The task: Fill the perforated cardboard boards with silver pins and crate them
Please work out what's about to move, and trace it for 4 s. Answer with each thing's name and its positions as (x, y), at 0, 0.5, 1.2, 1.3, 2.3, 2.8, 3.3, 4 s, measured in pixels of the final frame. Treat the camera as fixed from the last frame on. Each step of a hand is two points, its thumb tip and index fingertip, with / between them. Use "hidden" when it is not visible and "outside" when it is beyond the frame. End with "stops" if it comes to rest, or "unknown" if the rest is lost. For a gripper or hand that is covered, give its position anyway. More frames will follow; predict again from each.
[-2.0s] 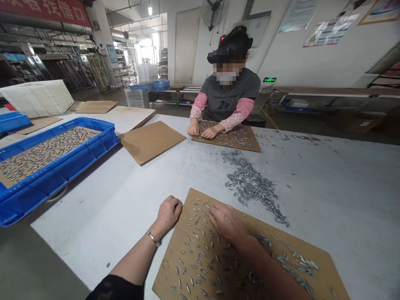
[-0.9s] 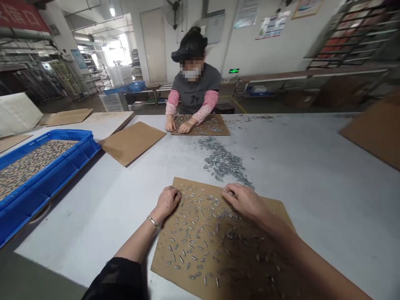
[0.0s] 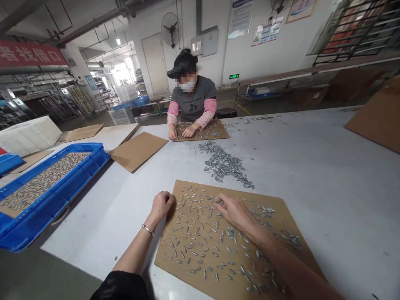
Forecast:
left hand: (170, 199)/(173, 202) (190, 200)/(192, 204) (185, 201)/(186, 203) (189, 201)/(187, 202) (189, 205)/(192, 210) (177, 222)/(179, 227) stops
right hand: (218, 205)/(214, 205) (216, 203)/(212, 203) (235, 245)/(232, 251) (232, 251)/(229, 258) (227, 234)/(225, 240) (220, 241)/(216, 249) unknown

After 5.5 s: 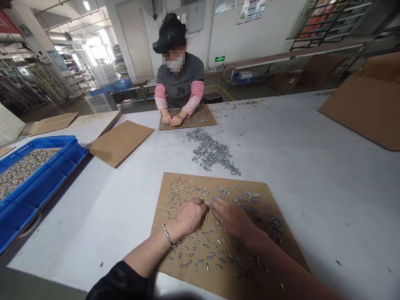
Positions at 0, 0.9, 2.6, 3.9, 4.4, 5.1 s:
small silver pins: (216, 225) (215, 226) (209, 216) (210, 219) stops
left hand: (203, 212)/(204, 218) (185, 194)/(186, 198) (192, 187)/(191, 189) (195, 179)/(196, 181) (193, 178)/(193, 180) (197, 192)/(198, 193)

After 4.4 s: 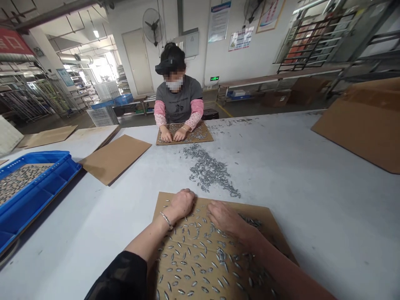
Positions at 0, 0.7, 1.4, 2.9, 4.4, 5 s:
left hand: (190, 199)/(191, 201) (194, 216)/(196, 217) (186, 207)/(187, 209) (177, 217)/(182, 221) (172, 214)/(175, 217) (212, 236)/(212, 239)
right hand: (210, 212)/(211, 216) (210, 211)/(212, 218) (200, 220)/(204, 228) (224, 220)/(227, 230) (215, 210)/(218, 216) (232, 239)/(232, 243)

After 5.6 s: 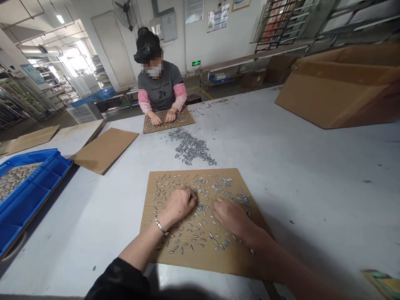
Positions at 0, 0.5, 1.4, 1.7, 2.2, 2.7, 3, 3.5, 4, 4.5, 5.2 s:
left hand: (191, 199)/(193, 202) (204, 254)/(205, 257) (206, 237)/(212, 240) (208, 242)/(210, 245) (208, 250)/(212, 256) (168, 231)/(171, 232) (170, 234)/(173, 236) (173, 236)/(177, 237) (176, 236)/(181, 237) (191, 220)/(196, 224) (202, 213)/(202, 214)
right hand: (218, 208)/(217, 214) (215, 222)/(214, 230) (236, 260)/(226, 260) (231, 257)/(221, 256) (223, 249)/(222, 261) (228, 255)/(219, 252) (223, 235)/(222, 242) (214, 242)/(215, 255) (224, 225)/(227, 235) (227, 225)/(226, 231) (219, 213)/(221, 220)

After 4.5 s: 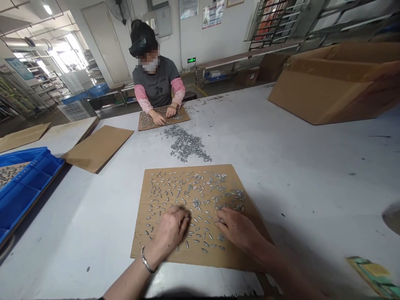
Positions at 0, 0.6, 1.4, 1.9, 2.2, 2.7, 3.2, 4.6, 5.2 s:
left hand: (186, 217)/(191, 220) (197, 208)/(197, 210) (193, 211)/(199, 210) (199, 206)/(199, 208) (208, 219)/(209, 224) (213, 229)/(213, 232) (212, 231)/(215, 232) (198, 235)/(203, 238) (203, 225)/(207, 230)
right hand: (221, 220)/(220, 226) (214, 209)/(215, 215) (212, 206)/(211, 211) (228, 215)/(224, 219) (230, 226)/(230, 233) (236, 239)/(236, 249) (231, 229)/(230, 236) (219, 231)/(218, 241) (227, 223)/(226, 230)

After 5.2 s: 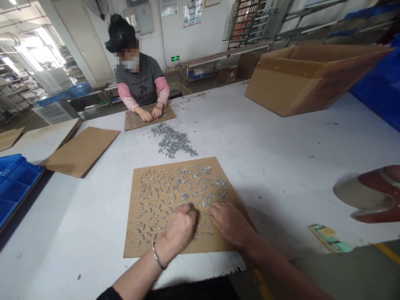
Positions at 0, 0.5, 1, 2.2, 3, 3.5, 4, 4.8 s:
left hand: (192, 217)/(196, 221) (196, 213)/(202, 210) (201, 208)/(203, 213) (185, 194)/(189, 199) (181, 199)/(186, 198) (176, 194)/(179, 198) (144, 214)/(147, 218) (162, 210)/(167, 210)
right hand: (214, 213)/(213, 219) (233, 227)/(232, 234) (226, 214)/(225, 220) (230, 203)/(229, 209) (198, 200)/(198, 204) (202, 202)/(204, 210) (199, 204)/(201, 209) (189, 211)/(188, 216)

